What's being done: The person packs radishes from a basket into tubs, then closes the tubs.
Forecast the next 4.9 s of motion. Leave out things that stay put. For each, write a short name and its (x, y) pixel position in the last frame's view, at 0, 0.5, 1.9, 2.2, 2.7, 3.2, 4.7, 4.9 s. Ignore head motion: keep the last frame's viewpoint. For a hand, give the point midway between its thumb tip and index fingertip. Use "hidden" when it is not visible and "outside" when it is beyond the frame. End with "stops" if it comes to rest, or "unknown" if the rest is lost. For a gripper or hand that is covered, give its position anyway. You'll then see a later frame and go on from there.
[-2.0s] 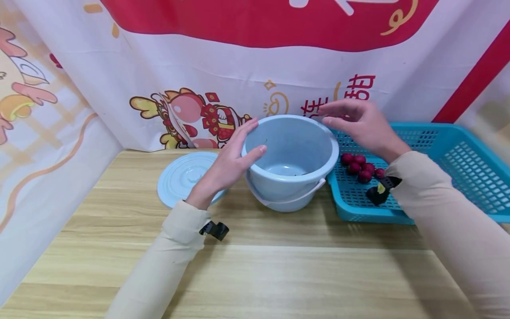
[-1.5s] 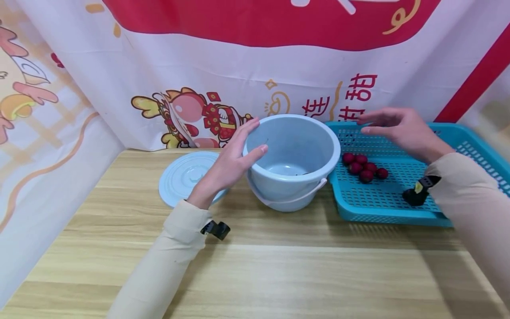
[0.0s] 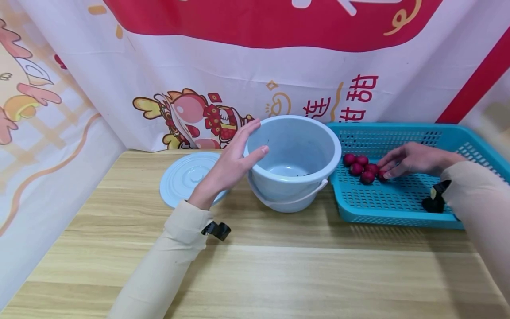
small red radish: (382, 175) (383, 164) (343, 117) (328, 118) (301, 128) (288, 135) hidden hidden
right hand: (376, 171) (376, 159) (340, 112) (325, 112) (296, 123) (283, 132) (284, 140) (283, 140)

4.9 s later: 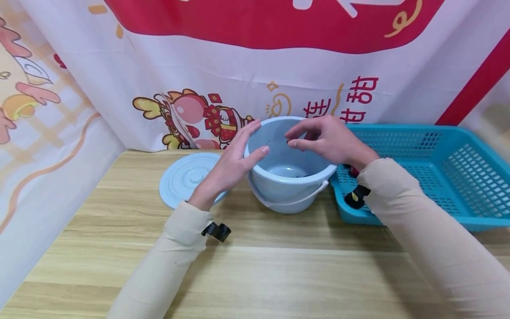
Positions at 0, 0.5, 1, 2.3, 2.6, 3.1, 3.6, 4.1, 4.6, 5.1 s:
small red radish: (372, 171) (372, 171) (372, 171) (372, 171) (372, 171) (376, 169) (371, 164) (365, 146) (354, 132) (331, 121)
right hand: (284, 141) (292, 133) (324, 123) (364, 158) (366, 159) (370, 166) (367, 161) (360, 142) (353, 128) (330, 117)

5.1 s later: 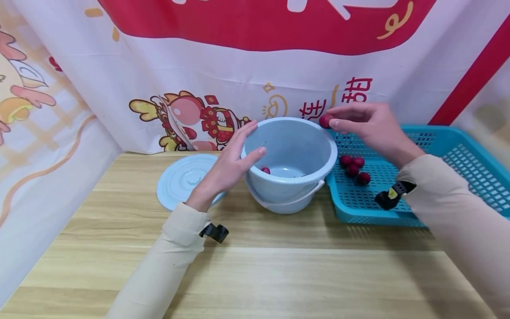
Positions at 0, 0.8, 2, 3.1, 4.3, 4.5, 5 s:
small red radish: (326, 121) (290, 136) (284, 149) hidden (285, 169) stops
right hand: (325, 117) (287, 132) (282, 146) (284, 144) (347, 153) (350, 159) (357, 169)

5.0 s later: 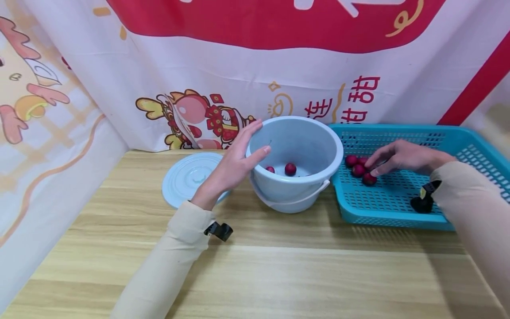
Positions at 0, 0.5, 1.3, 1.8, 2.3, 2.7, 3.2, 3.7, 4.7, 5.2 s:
small red radish: (369, 179) (369, 178) (365, 157) (357, 142) (343, 125) (327, 122) (304, 128) (292, 137) (289, 149) hidden
right hand: (363, 170) (363, 174) (360, 153) (352, 136) (340, 120) (325, 116) (301, 122) (287, 134) (285, 145) (285, 145)

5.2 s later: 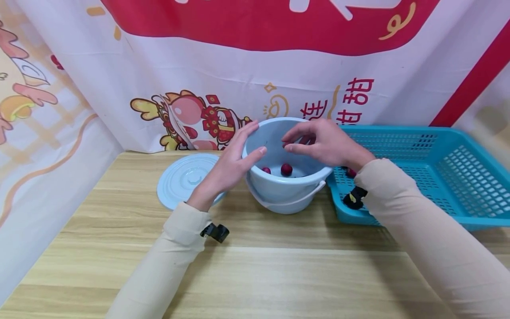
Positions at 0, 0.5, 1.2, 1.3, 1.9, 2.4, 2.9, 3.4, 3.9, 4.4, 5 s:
small red radish: (351, 173) (351, 173) (351, 173) (351, 173) (351, 173) (351, 173) (353, 171) (353, 170) (354, 157) (351, 147) (351, 144)
right hand: (281, 146) (286, 136) (332, 122) (337, 125) (346, 149) (349, 163) (349, 168) (348, 167) (349, 153) (349, 143) (346, 139)

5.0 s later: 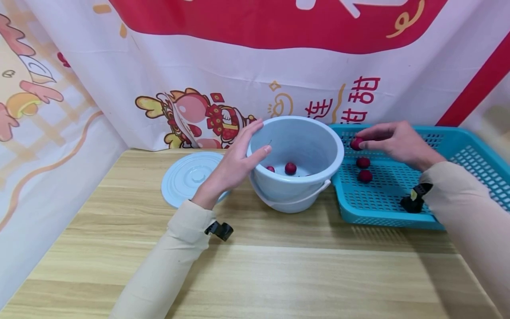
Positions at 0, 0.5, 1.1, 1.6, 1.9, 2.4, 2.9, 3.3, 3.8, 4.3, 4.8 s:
small red radish: (357, 144) (357, 131) (339, 116) (312, 126) (300, 136) (293, 146) (293, 149) (292, 150) (298, 160) (303, 171) (303, 171)
right hand: (351, 139) (352, 126) (335, 112) (308, 123) (296, 134) (291, 143) (290, 147) (290, 148) (290, 149) (310, 130) (350, 132)

